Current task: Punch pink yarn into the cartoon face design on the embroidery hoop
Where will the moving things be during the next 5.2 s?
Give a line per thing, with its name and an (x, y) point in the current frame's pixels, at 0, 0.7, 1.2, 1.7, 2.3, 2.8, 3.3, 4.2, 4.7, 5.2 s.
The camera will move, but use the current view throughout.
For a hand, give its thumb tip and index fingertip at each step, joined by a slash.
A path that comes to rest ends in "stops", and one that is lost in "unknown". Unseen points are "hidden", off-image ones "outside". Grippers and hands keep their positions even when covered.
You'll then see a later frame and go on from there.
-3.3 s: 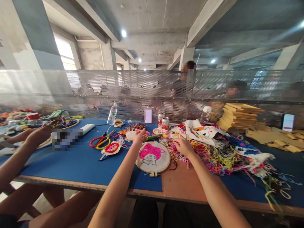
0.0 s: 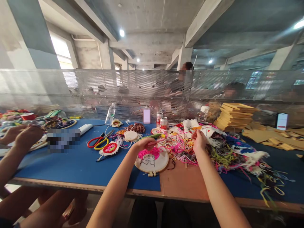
pink punch needle: (151, 143) (151, 137) (152, 137) (146, 133) (129, 126) (130, 131) (155, 138) (154, 136) (148, 133) (152, 133)
pink yarn strand: (175, 138) (175, 134) (175, 136) (166, 131) (153, 137) (159, 137) (167, 139) (171, 133) (163, 140) (160, 144)
left hand: (156, 141)/(152, 143) (149, 136)/(145, 138) (151, 138)/(148, 141) (147, 131)/(146, 135) (130, 127)/(129, 130) (131, 127)/(134, 129) (149, 135)/(147, 136) (151, 135)/(151, 138) (152, 132)/(153, 134) (158, 135)/(158, 135)
right hand: (198, 128)/(196, 132) (201, 128)/(198, 132) (201, 127)/(198, 130) (175, 133)/(176, 137) (169, 138)/(170, 137) (189, 131)/(190, 131) (175, 134)/(170, 139) (188, 130)/(187, 130) (170, 137)/(169, 137) (162, 144)/(161, 143)

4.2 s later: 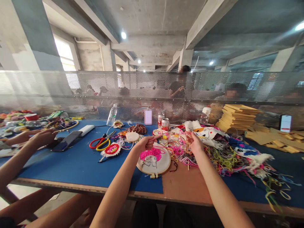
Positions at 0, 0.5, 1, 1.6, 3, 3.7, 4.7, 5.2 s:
pink punch needle: (156, 137) (150, 135) (154, 134) hidden (152, 136) (151, 134) (151, 142) (153, 144)
pink yarn strand: (173, 134) (165, 141) (162, 145) (163, 149) (163, 153) (163, 155) (165, 152) (165, 152)
left hand: (153, 136)/(153, 139) (154, 134)/(155, 135) (160, 136)/(160, 136) unknown
right hand: (190, 132)/(189, 132) (172, 138)/(171, 139) (164, 145)/(163, 144) (163, 146)/(164, 149) (167, 157)/(172, 162) (165, 151)/(167, 161) unknown

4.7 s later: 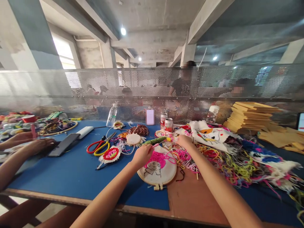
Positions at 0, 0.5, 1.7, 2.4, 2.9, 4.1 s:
pink punch needle: (154, 146) (157, 148) (155, 155) stops
thin wire needle threader: hidden hidden (179, 144) (186, 146) (184, 148) (182, 150)
left hand: (155, 149)/(152, 153) (155, 149)/(160, 146) (161, 154)/(161, 152) (160, 154)/(160, 152) (161, 154)/(161, 153) (161, 156)/(161, 154)

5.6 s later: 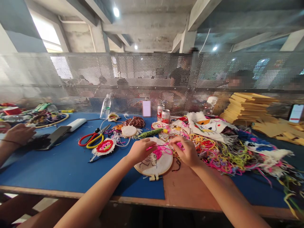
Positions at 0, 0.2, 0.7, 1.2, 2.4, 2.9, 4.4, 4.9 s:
pink punch needle: (151, 148) (151, 148) (151, 148) (151, 148) (152, 148) (155, 146) (160, 148) (160, 148)
thin wire needle threader: (178, 142) (178, 142) (182, 142) (179, 142) (171, 144) (179, 130) hidden hidden
left hand: (157, 147)/(156, 146) (157, 148)/(156, 146) (157, 147)/(157, 146) (157, 148)/(156, 146) (158, 148)/(157, 146) (159, 145)/(156, 151) (163, 150)/(159, 155) (163, 147)/(159, 155)
right hand: (173, 143)/(172, 144) (172, 143)/(171, 144) (174, 143)/(173, 142) (174, 143)/(172, 143) (170, 145)/(168, 145) (178, 133)/(176, 130) (168, 139)/(167, 141) (168, 139)/(167, 142)

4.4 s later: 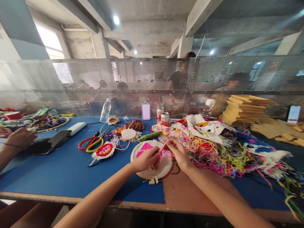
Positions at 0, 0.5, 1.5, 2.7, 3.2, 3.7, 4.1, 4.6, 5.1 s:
left hand: (163, 153)/(159, 158) (162, 150)/(159, 158) (162, 151)/(158, 158) (161, 153)/(160, 157) (160, 157)/(165, 146) stops

